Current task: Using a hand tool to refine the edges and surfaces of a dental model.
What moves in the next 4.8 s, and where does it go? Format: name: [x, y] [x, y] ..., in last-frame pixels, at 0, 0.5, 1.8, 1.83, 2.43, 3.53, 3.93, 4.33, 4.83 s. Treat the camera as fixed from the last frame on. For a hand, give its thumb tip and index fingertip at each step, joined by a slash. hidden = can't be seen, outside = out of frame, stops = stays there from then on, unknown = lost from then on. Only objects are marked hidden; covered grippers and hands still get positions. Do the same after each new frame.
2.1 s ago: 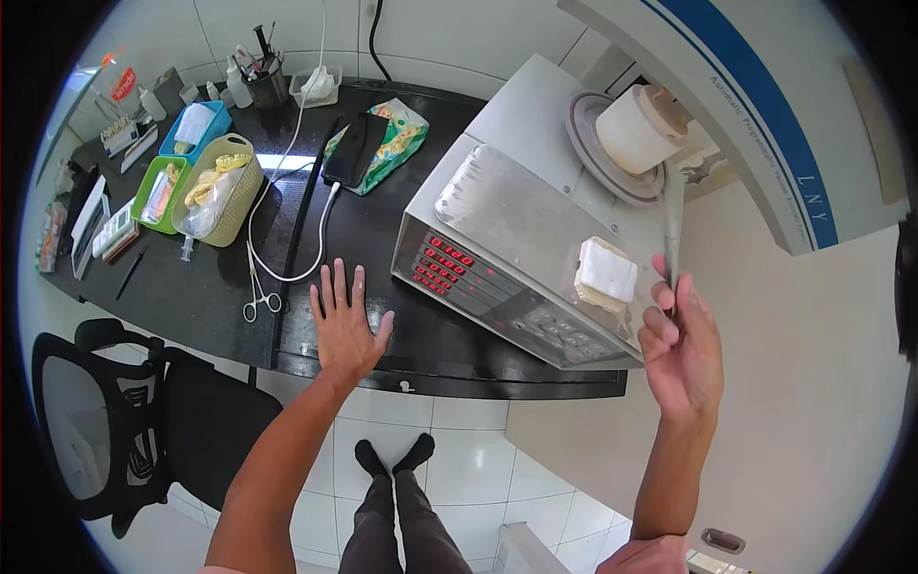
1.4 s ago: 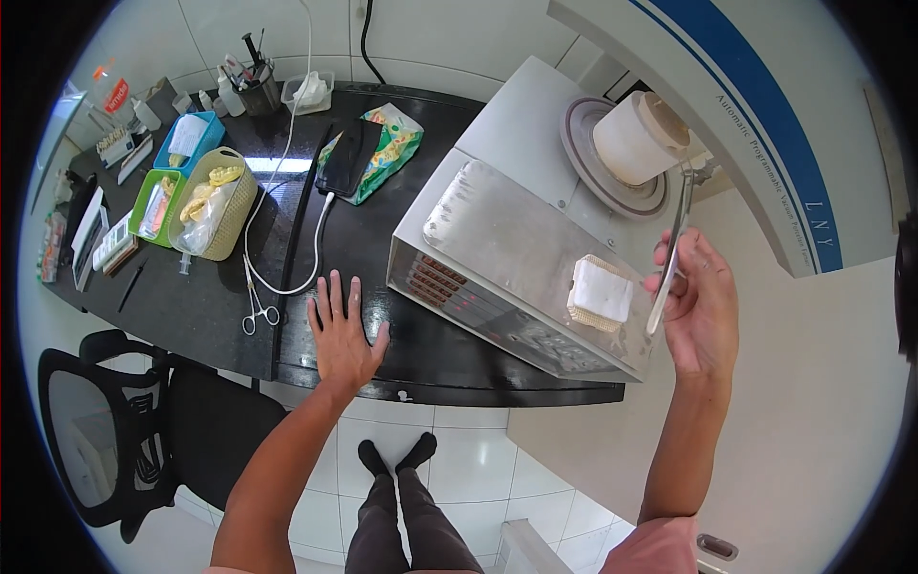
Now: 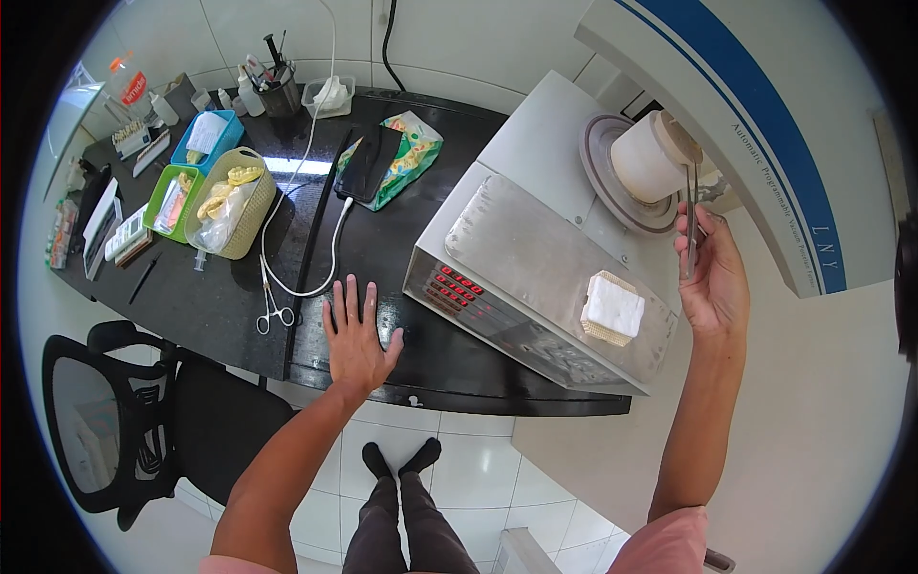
long metal tweezers: [691, 224] [690, 228] [537, 357] [534, 357] [469, 371] [424, 328] stops
round beige firing tray: [680, 139] [683, 141] [534, 250] [530, 249] [541, 249] stops
blue basket with dental models and paper slip: [207, 138] [207, 138] [207, 138] [207, 138] [207, 138] [207, 138] [192, 115] [177, 186] outside
right hand: [704, 210]/[689, 208] [704, 213]/[687, 210] [539, 357]/[532, 355] [536, 357]/[529, 356] [489, 394]/[495, 382] [462, 436]/[460, 455] [460, 488]/[454, 499] [439, 522]/[433, 521] outside

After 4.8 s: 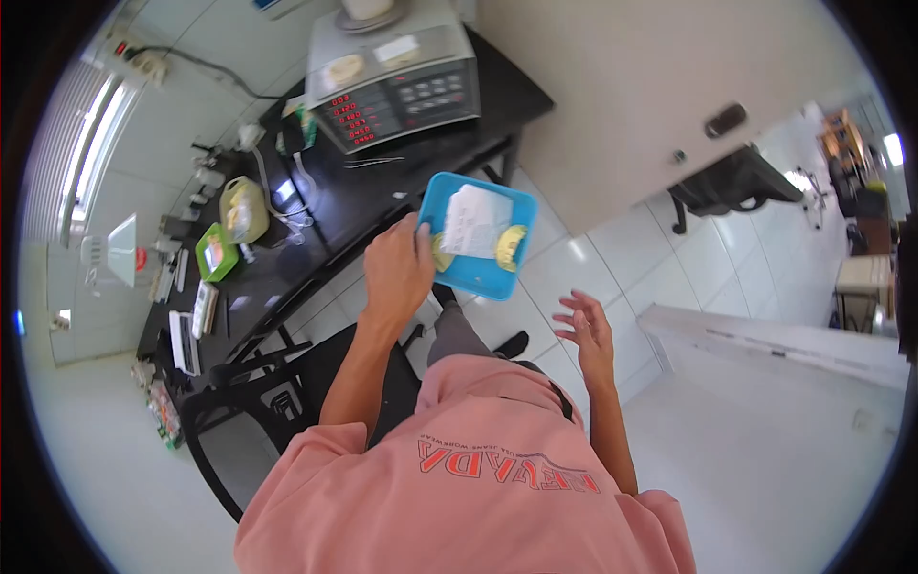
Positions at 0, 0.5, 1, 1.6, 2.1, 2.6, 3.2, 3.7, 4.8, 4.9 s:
blue basket with dental models and paper slip: [475, 235] [696, 251] [767, 226] [761, 164] [758, 124] [755, 114] [741, 75] [721, 46] [742, 30] [741, 30]
black office chair with worn seat: [724, 179] [724, 179] [724, 179] [724, 179] [725, 158] [734, 185] [763, 179] stops
left hand: [420, 229]/[415, 227] [666, 231]/[651, 220] [756, 203]/[738, 187] [745, 169]/[727, 152] [752, 131]/[730, 121] [751, 121]/[729, 115] [736, 81]/[717, 80] [716, 55]/[693, 48] [716, 29]/[714, 18] [709, 22]/[704, 8]
right hand: [574, 311]/[573, 295] [713, 299]/[706, 276] [777, 268]/[767, 252] [768, 210]/[757, 223] [774, 192]/[766, 192] [795, 217]/[788, 214] [800, 192]/[802, 191] [729, 62]/[729, 69] [748, 44]/[748, 48] [747, 44]/[747, 48]

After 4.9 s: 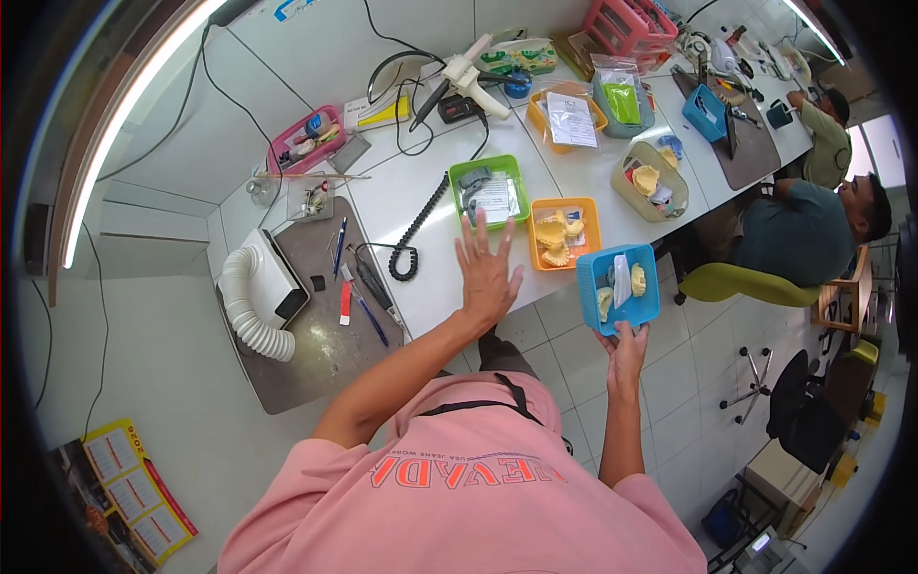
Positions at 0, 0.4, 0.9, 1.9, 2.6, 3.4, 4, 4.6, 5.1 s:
blue basket with dental models and paper slip: [618, 288] [589, 301] [611, 285] [561, 196] stops
green basket with papers and grey items: [488, 192] [503, 158] [507, 146] stops
orange basket with yellow dental models: [564, 232] [564, 232] [550, 234] [500, 231] stops
left hand: [517, 267]/[519, 228] [494, 200]/[485, 192] [526, 245]/[505, 218] [467, 256]/[442, 239] [381, 382]/[417, 378] [476, 484]/[479, 486] [382, 528]/[385, 524] [248, 531]/[246, 527] [297, 531]/[299, 530]
right hand: [618, 322]/[634, 308] [593, 338]/[612, 321] [611, 324]/[629, 307] [568, 266]/[572, 257] [386, 380]/[383, 402] [325, 475]/[323, 473] [298, 548]/[303, 544] [242, 509]/[233, 505] [180, 422]/[182, 412]

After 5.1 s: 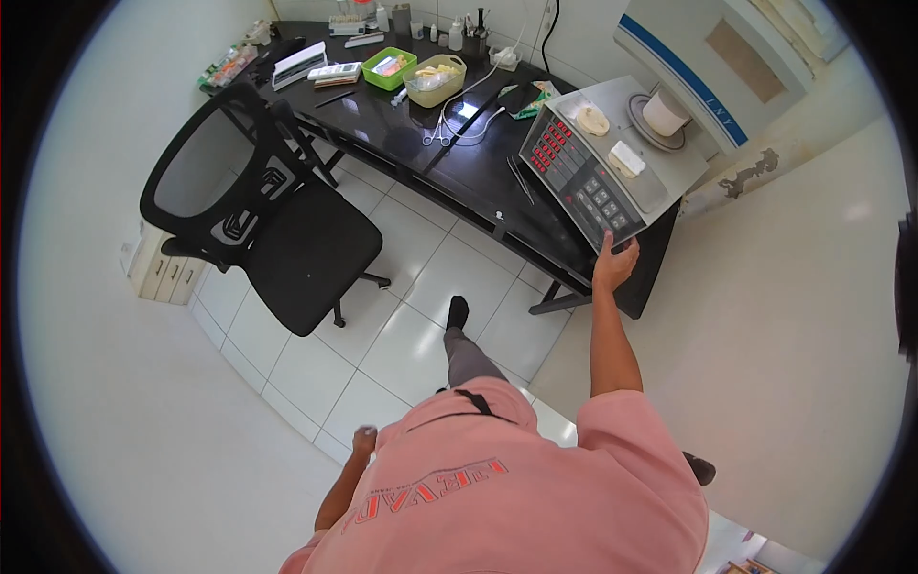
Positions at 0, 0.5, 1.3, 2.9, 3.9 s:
left hand: [375, 431]/[373, 430] [359, 338]/[363, 340] [348, 282]/[348, 284] [406, 255]/[409, 255] [548, 413]/[546, 407]
right hand: [611, 232]/[634, 238] [625, 244]/[638, 259] [595, 252]/[611, 261] [457, 397]/[455, 406] [470, 487]/[467, 484]

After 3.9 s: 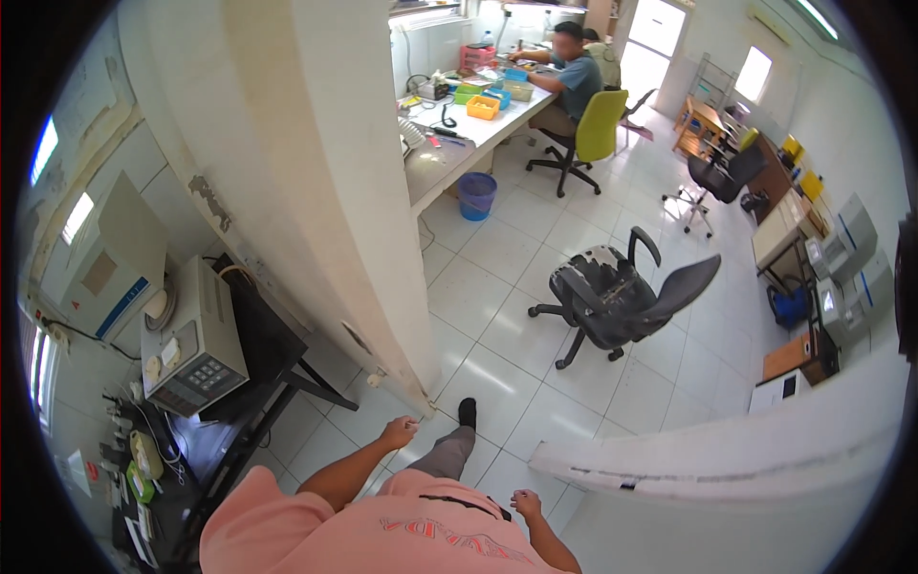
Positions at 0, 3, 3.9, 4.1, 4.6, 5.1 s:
left hand: [418, 427]/[416, 425] [515, 6]/outside [515, 146]/[510, 146] [505, 149]/[498, 148] [507, 144]/[500, 148] [503, 141]/[505, 149]
right hand: [515, 492]/[514, 493] [597, 16]/[598, 12] [553, 123]/[549, 125] [538, 124]/[535, 127] [516, 133]/[520, 139] [513, 131]/[512, 138]

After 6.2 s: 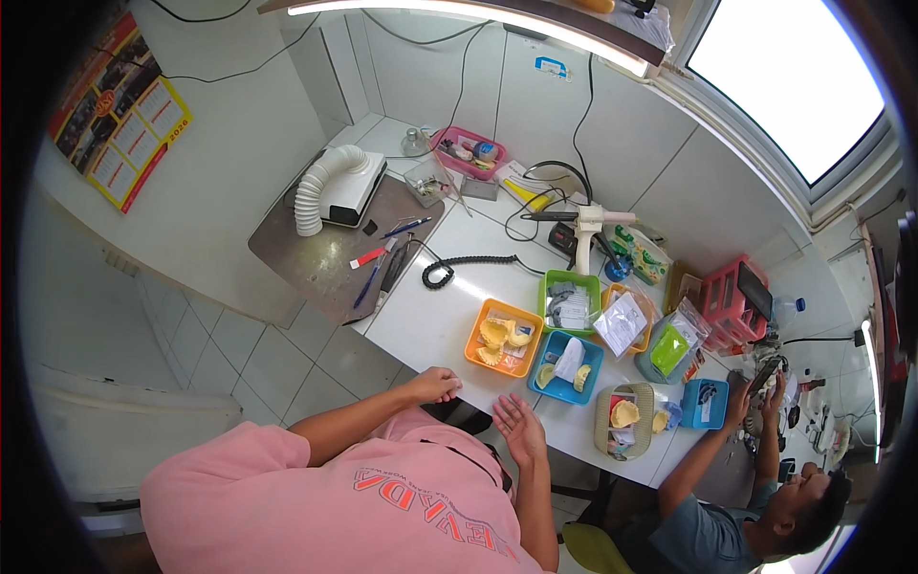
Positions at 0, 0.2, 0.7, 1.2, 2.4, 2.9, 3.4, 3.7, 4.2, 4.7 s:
left hand: [460, 381]/[458, 389] [463, 376]/[461, 381] [450, 359]/[448, 363] [444, 361]/[449, 368] unknown
right hand: [523, 402]/[509, 396] [520, 402]/[509, 398] [494, 388]/[486, 387] [473, 387]/[465, 382] outside [351, 549]/[353, 546] outside outside outside outside

